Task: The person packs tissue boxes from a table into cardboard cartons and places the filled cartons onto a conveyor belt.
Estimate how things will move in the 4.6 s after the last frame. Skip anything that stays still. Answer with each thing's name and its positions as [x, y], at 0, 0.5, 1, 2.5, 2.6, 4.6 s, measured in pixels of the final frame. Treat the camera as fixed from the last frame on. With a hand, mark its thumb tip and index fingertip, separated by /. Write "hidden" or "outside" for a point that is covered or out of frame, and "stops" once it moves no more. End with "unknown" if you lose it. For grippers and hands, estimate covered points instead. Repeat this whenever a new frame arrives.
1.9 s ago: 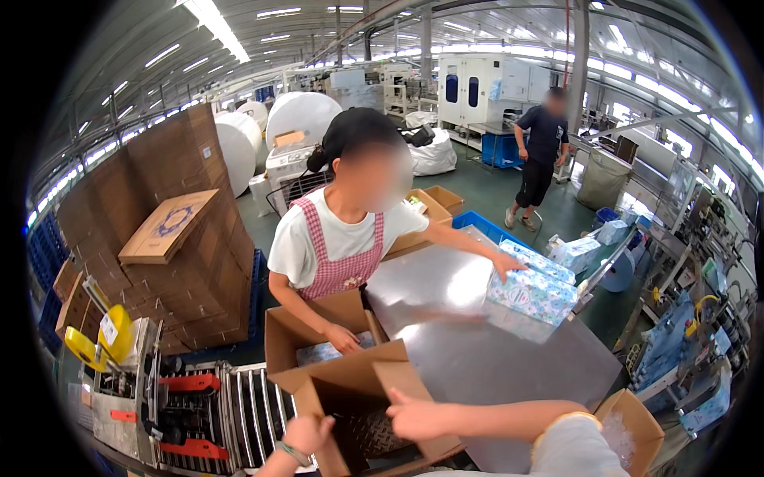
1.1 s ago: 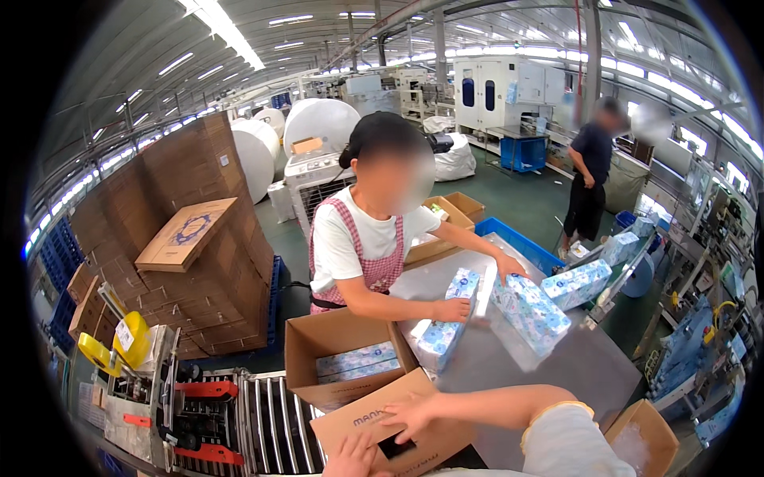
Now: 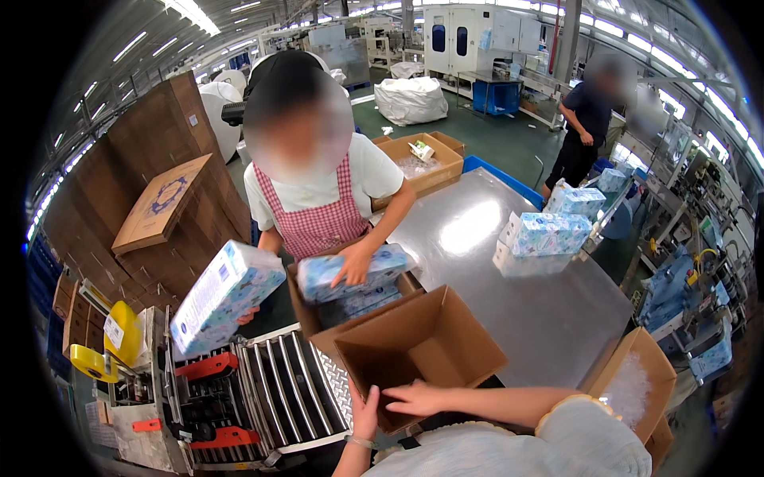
brown cardboard carton: [412, 355] [405, 375] [419, 344] [396, 375] stops
blue floral tissue pack: [549, 233] [549, 233] [549, 233] [435, 399] [427, 402] hidden
blue floral tissue pack: [575, 200] [575, 200] [562, 179] [483, 232] [471, 250] [416, 391]
left hand: [375, 388]/[355, 372] [335, 429]/[325, 428] [402, 371]/[398, 351] [422, 413]/[427, 388] [425, 411]/[431, 388] [445, 396]/[436, 383]
right hand: [391, 409]/[387, 391] [461, 332]/[461, 312] [509, 221]/[516, 195] [492, 333]/[503, 283] [480, 344]/[484, 295] [568, 306]/[571, 299]

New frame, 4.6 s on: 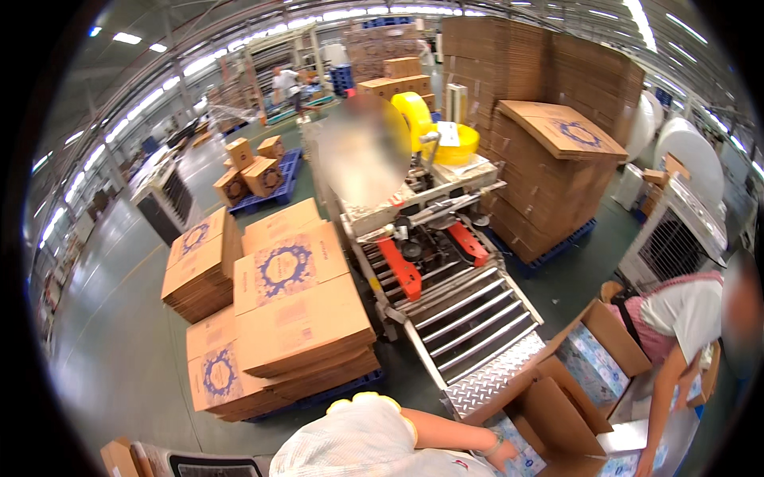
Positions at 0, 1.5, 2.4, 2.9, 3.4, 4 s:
brown cardboard carton: [543, 429] [543, 429] [543, 429] [542, 445] [531, 430] [531, 430]
left hand: [502, 471]/[512, 460] outside outside [482, 458]/[482, 455] [469, 460]/[464, 460] [594, 469]/[616, 461]
right hand: outside outside outside outside outside [635, 469]/[659, 459]

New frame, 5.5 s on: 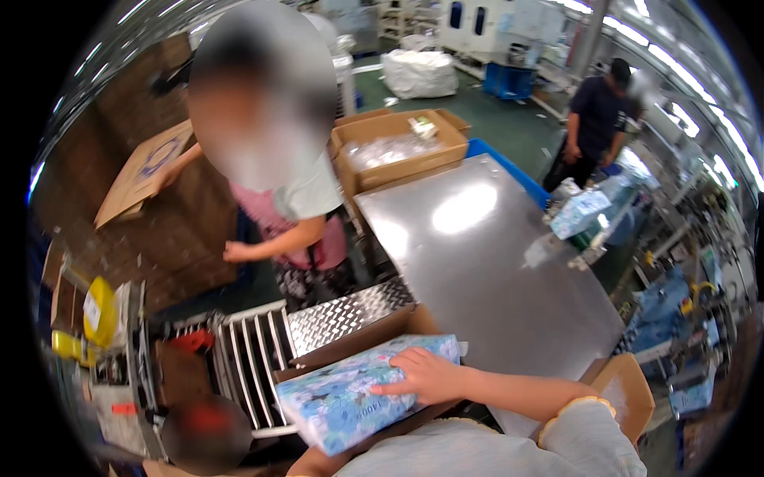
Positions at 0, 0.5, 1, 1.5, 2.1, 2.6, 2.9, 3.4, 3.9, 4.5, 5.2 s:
brown cardboard carton: [370, 358] [370, 358] [370, 358] [370, 358] [370, 358] [370, 358] [370, 358] [370, 358] [370, 358] [361, 375] [266, 399]
blue floral tissue pack: [364, 391] [376, 349] hidden hidden hidden hidden hidden hidden hidden hidden hidden
blue floral tissue pack: [581, 212] [581, 212] [564, 227] [523, 250] [559, 189] [410, 317] [393, 400] [396, 396] [388, 390] [379, 399] hidden
blue floral tissue pack: hidden hidden [622, 174] [622, 174] [576, 224] [557, 307] [529, 287] [376, 355] [364, 352] [355, 359] hidden
left hand: [412, 416]/[405, 386] [394, 399]/[384, 388] [389, 367]/[387, 360] [465, 303]/[470, 262] [474, 272]/[445, 240] [376, 384]/[336, 350] [388, 397]/[372, 368] [387, 401]/[359, 371] [347, 395]/[320, 373] [306, 418]/[293, 414] [278, 470]/[273, 439]
right hand: [408, 387]/[369, 388] [380, 372]/[377, 366] [552, 243]/[548, 215] [485, 267]/[488, 236] [527, 237]/[536, 239] [521, 324]/[533, 291] [522, 319]/[542, 284] [377, 367]/[349, 364] [388, 357]/[382, 332] [425, 361]/[429, 358] [305, 427]/[290, 400]

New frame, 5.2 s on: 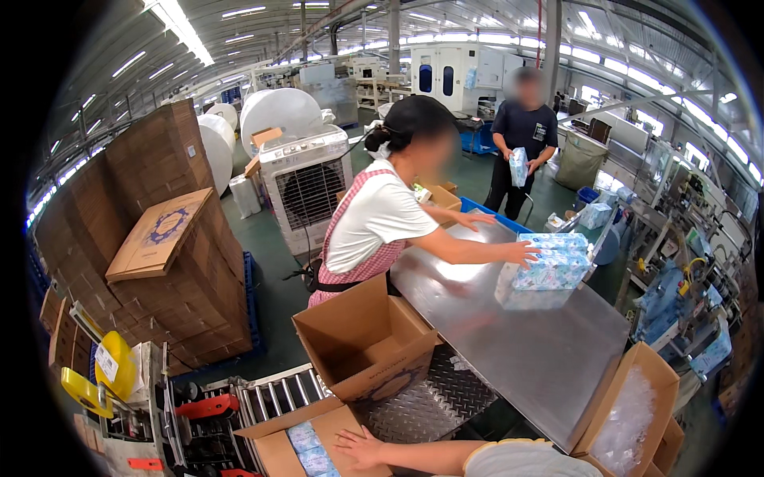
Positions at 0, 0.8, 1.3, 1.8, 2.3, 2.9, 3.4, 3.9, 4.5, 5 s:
brown cardboard carton: [313, 444] [314, 455] [311, 447] [310, 451] [323, 463] [272, 435] [218, 432] [207, 436] [207, 436] hidden
left hand: outside [336, 472]/[311, 461] [339, 468]/[310, 457] [296, 471]/[272, 468] [281, 461]/[264, 456] [272, 436]/[256, 422] [241, 455]/[221, 448] outside outside outside
right hand: [355, 467]/[336, 444] [352, 463]/[364, 447] [350, 449]/[361, 434] [356, 451]/[356, 443] [360, 452]/[373, 440] [321, 427]/[334, 415] [248, 406]/[258, 391] outside [399, 438]/[394, 435] [452, 405]/[445, 388]

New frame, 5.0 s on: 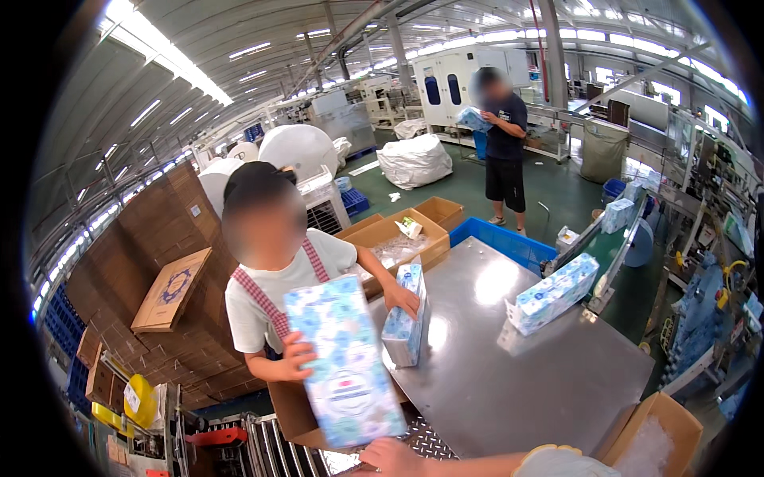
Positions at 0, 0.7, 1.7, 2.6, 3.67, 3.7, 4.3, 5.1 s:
brown cardboard carton: [358, 469] [318, 457] [384, 437] [340, 458] [399, 445] [400, 447] [410, 431] [357, 442]
blue floral tissue pack: hidden hidden hidden [541, 273] [541, 273] [541, 273] [538, 278] [523, 381]
left hand: outside [273, 460]/[268, 450] outside [286, 475]/[277, 468] [315, 473]/[303, 468] [317, 467]/[306, 460] [378, 448]/[377, 433] [503, 401]/[513, 368]
right hand: [361, 476]/[358, 461] [367, 473]/[364, 471] [346, 455]/[336, 445] [370, 459]/[369, 452] [463, 410]/[469, 387] [474, 402]/[482, 380] [559, 295]/[577, 273] [546, 406]/[549, 366]

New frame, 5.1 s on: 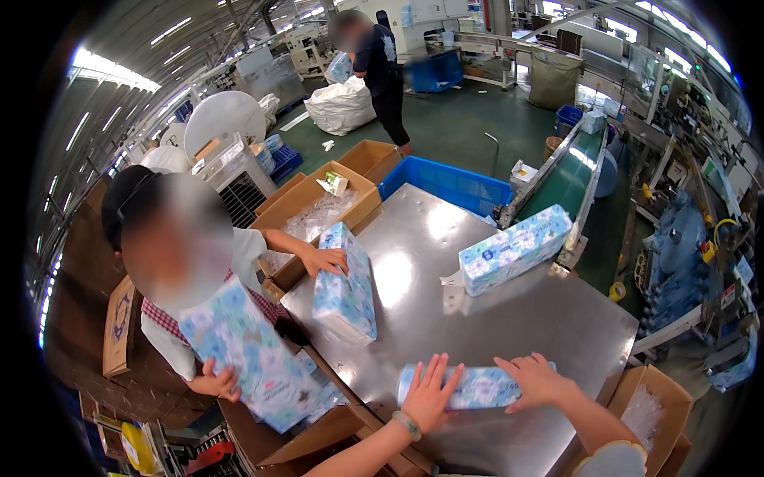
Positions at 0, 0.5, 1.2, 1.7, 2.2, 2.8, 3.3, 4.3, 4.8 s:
brown cardboard carton: [340, 447] [340, 447] [340, 447] [340, 447] [322, 463] [321, 464] [349, 476] [336, 471] [336, 471]
blue floral tissue pack: [474, 386] [402, 433] outside outside outside stops
blue floral tissue pack: [516, 248] [477, 292] [359, 409] [359, 460] [352, 468] stops
left hand: [454, 405]/[459, 370] [384, 449]/[392, 423] outside/[360, 474] outside [308, 437]/[299, 431] [316, 446]/[302, 430] [329, 474]/[324, 466] [368, 474]/[369, 467] outside/[404, 475]
right hand: [507, 404]/[505, 354] [464, 282]/[474, 273] [401, 426]/[388, 385] [362, 470]/[329, 468] [378, 428]/[372, 412] [618, 438]/[619, 440] [610, 457]/[611, 459] outside/[367, 463] [447, 450]/[446, 434]

